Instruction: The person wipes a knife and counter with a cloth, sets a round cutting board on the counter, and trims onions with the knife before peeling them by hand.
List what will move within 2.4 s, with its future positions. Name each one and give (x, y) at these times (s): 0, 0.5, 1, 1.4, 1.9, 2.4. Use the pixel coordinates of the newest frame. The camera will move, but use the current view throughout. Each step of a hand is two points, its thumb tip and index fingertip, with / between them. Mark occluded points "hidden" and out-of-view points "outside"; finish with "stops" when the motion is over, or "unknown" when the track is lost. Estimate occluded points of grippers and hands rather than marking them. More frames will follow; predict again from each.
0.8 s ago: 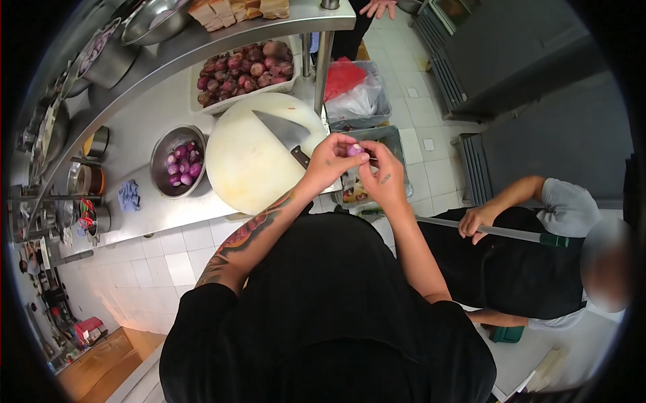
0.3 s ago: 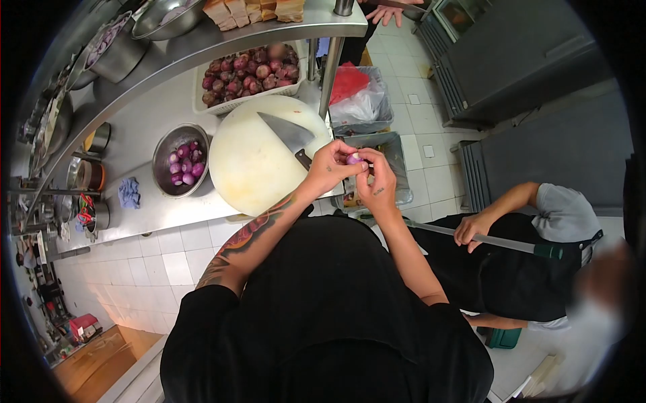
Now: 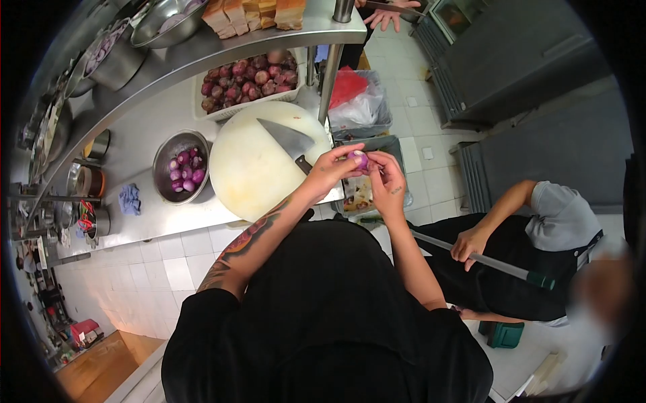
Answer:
small red onion: (359, 161) (361, 161) (364, 168) (364, 168) (198, 177) hidden
piece of onion skin: hidden hidden (382, 172) (407, 168) hidden hidden
left hand: (359, 157)/(364, 144) (363, 159)/(359, 152) (370, 172)/(363, 161) (355, 159)/(371, 151) (181, 171)/(191, 161) (157, 192)/(150, 184)
right hand: (373, 163)/(371, 154) (370, 165)/(369, 150) (376, 172)/(377, 161) (407, 168)/(411, 157) (399, 203)/(405, 190) (339, 193)/(335, 193)

